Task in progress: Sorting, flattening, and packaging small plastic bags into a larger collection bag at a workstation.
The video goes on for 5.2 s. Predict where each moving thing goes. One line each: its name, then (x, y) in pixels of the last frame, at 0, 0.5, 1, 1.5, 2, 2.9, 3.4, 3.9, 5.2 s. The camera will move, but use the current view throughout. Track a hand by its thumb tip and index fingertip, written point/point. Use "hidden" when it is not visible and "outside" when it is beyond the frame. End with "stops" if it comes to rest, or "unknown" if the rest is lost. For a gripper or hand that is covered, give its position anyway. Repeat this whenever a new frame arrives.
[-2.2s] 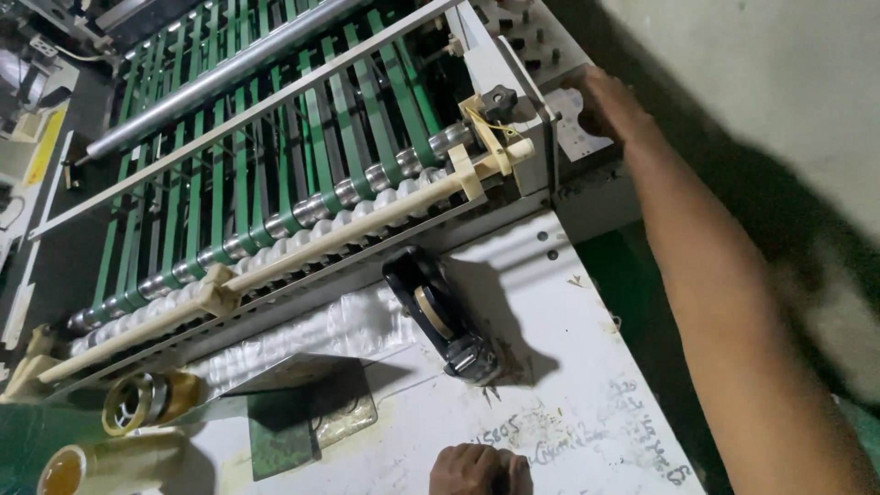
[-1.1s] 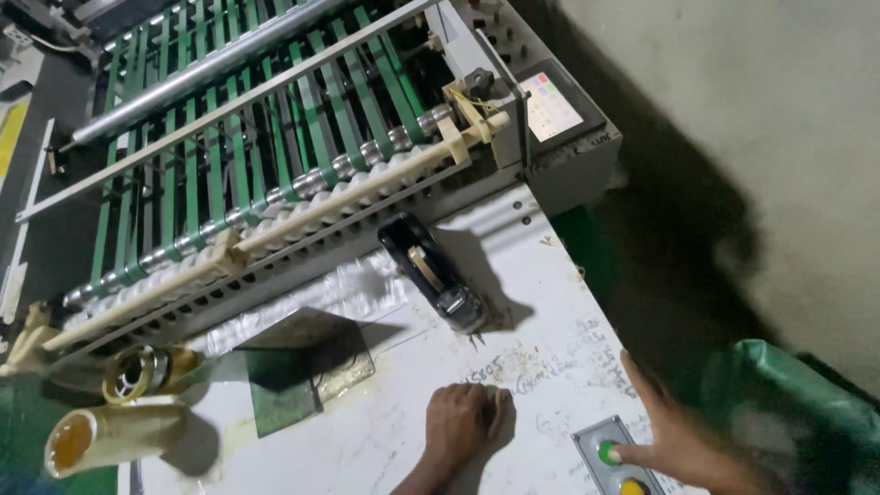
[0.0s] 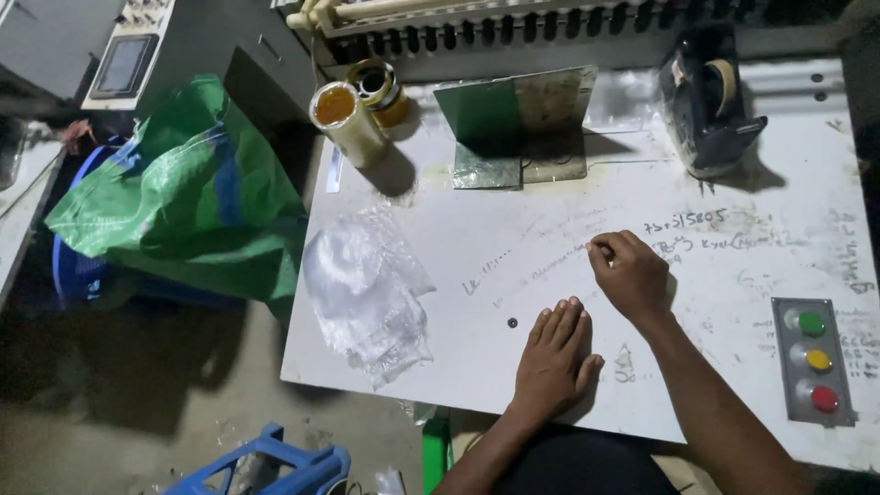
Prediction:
left hand: (599, 355)/(587, 313) (600, 358)/(586, 311) (594, 370)/(579, 318) (533, 341)/(505, 305) (577, 389)/(532, 300) (584, 353)/(547, 294) (577, 335)/(546, 293) (583, 231)/(581, 252) (595, 242)/(578, 221)
right hand: (595, 246)/(596, 247) (601, 248)/(622, 272) (596, 251)/(612, 279) (559, 339)/(568, 301) (622, 357)/(640, 282) (607, 334)/(622, 292) (604, 305)/(626, 270) (574, 223)/(569, 226) (599, 201)/(589, 212)

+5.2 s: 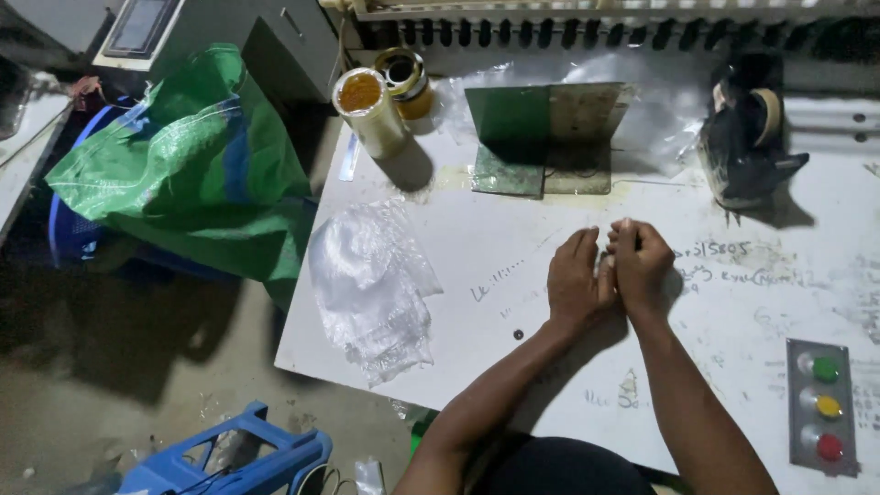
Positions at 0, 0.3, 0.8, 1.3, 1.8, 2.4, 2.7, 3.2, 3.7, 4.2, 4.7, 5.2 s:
left hand: (621, 266)/(605, 242) (729, 439)/(741, 380) outside (704, 407)/(735, 360) (726, 399)/(739, 370) outside/(783, 450) (702, 416)/(710, 340) (641, 289)/(632, 300) stops
right hand: (627, 223)/(615, 232) (659, 175)/(641, 199) (642, 181)/(636, 207) (645, 181)/(637, 202) (640, 182)/(631, 203) (639, 180)/(639, 210) (637, 186)/(631, 205) (639, 190)/(630, 204) (629, 191)/(626, 202) (630, 192)/(627, 202) (632, 191)/(627, 202) (661, 192)/(652, 204)

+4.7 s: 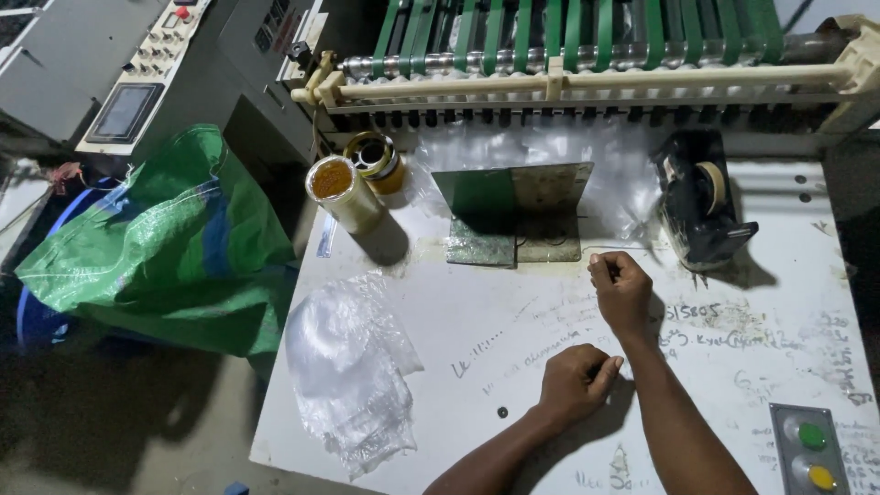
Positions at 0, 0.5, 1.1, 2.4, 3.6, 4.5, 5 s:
left hand: (617, 360)/(607, 371) (617, 360)/(608, 373) (617, 361)/(607, 371) (617, 359)/(602, 376) (573, 349)/(560, 309) (569, 350)/(542, 315) (568, 350)/(541, 316)
right hand: (596, 257)/(594, 266) (623, 257)/(617, 268) (683, 265)/(694, 268) (668, 258)/(676, 261) (584, 311)/(603, 283) (564, 319)/(593, 284) (561, 320)/(584, 290)

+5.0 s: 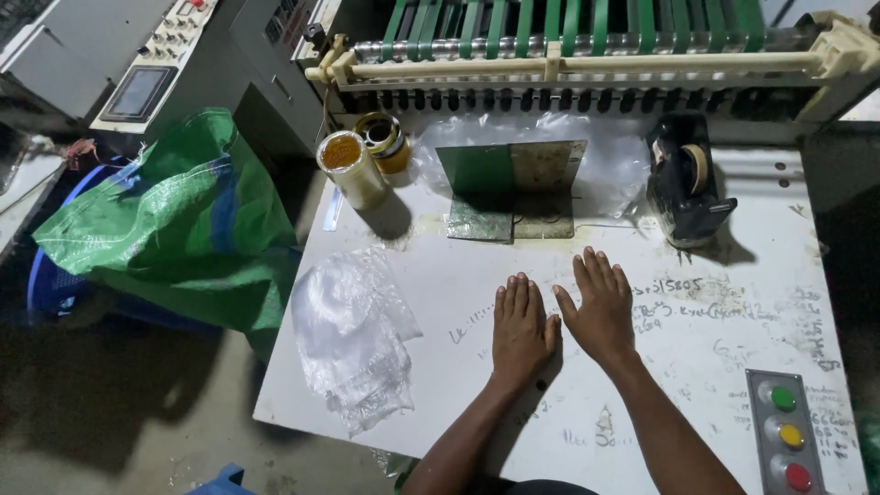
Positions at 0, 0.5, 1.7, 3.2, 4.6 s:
left hand: (558, 316)/(534, 285) (473, 252)/(447, 243) (404, 125)/(418, 142) (414, 161)/(424, 167) (395, 150)/(424, 155)
right hand: (553, 287)/(575, 262) (609, 256)/(634, 241) (640, 203)/(654, 201) (640, 201)/(652, 195) (637, 202)/(647, 195)

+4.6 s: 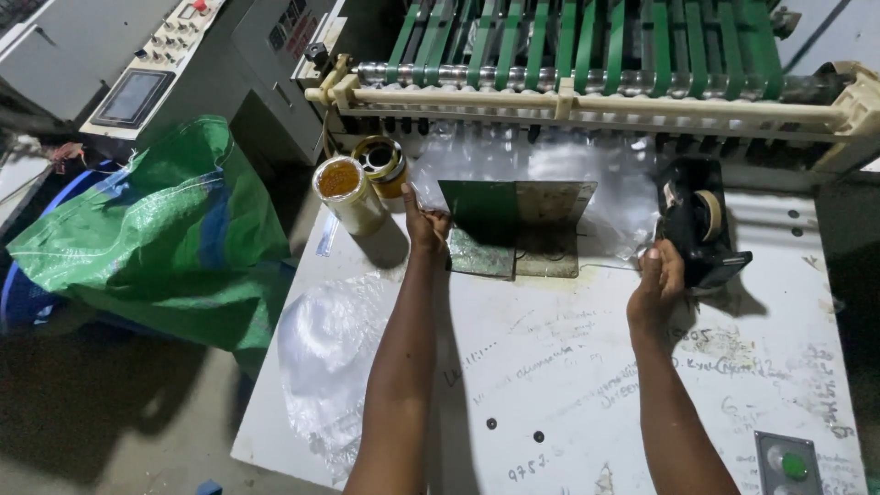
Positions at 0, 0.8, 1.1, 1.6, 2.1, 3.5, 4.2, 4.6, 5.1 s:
stack of clear plastic bags: (465, 165) (465, 165) (465, 165) (465, 165) (465, 165) (459, 171) (407, 171) (474, 330) (545, 444)
stack of clear plastic bags: (610, 199) (610, 199) (610, 199) (610, 199) (610, 199) (622, 202) (629, 216) (642, 319) (642, 319)
left hand: (401, 177)/(431, 181) (400, 178)/(429, 181) (401, 180)/(431, 184) (403, 184)/(430, 189) (401, 178)/(429, 184) (397, 165)/(434, 186) (428, 205)/(421, 205) (465, 346)/(472, 304) (541, 425)/(524, 411)
right hand: (655, 249)/(664, 239) (657, 248)/(665, 240) (657, 248)/(665, 240) (659, 248)/(664, 240) (657, 246)/(660, 238) (681, 185)/(653, 208) (635, 231)/(648, 218) (593, 402)/(598, 324) (563, 403)/(557, 410)

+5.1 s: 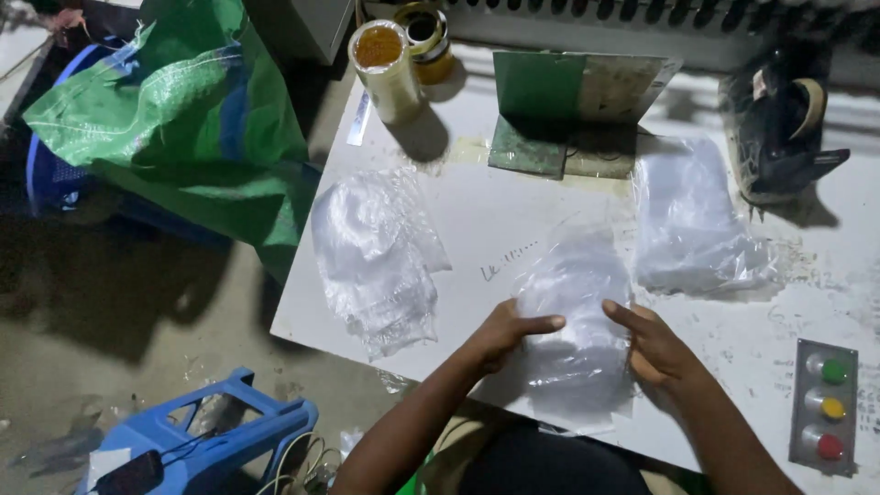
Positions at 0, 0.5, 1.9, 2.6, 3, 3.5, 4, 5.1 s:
stack of clear plastic bags: (575, 330) (575, 328) (586, 309) (709, 330) (610, 337) (580, 342) (611, 325) (599, 342)
single clear plastic bag: hidden hidden (378, 233) (569, 283) (572, 293) (548, 326) (562, 308) (573, 294)
left hand: (574, 311)/(551, 303) (556, 324)/(549, 315) (413, 267)/(402, 258) (539, 269)/(542, 282) (534, 297)/(534, 294) (551, 320)/(541, 320) (531, 295)/(522, 280) (530, 305)/(519, 308)
right hand: (594, 295)/(586, 303) (583, 327)/(570, 308) (583, 321)/(594, 295) (701, 340)/(709, 305) (651, 364)/(613, 315) (587, 372)/(587, 323) (621, 349)/(612, 313) (588, 356)/(586, 312)

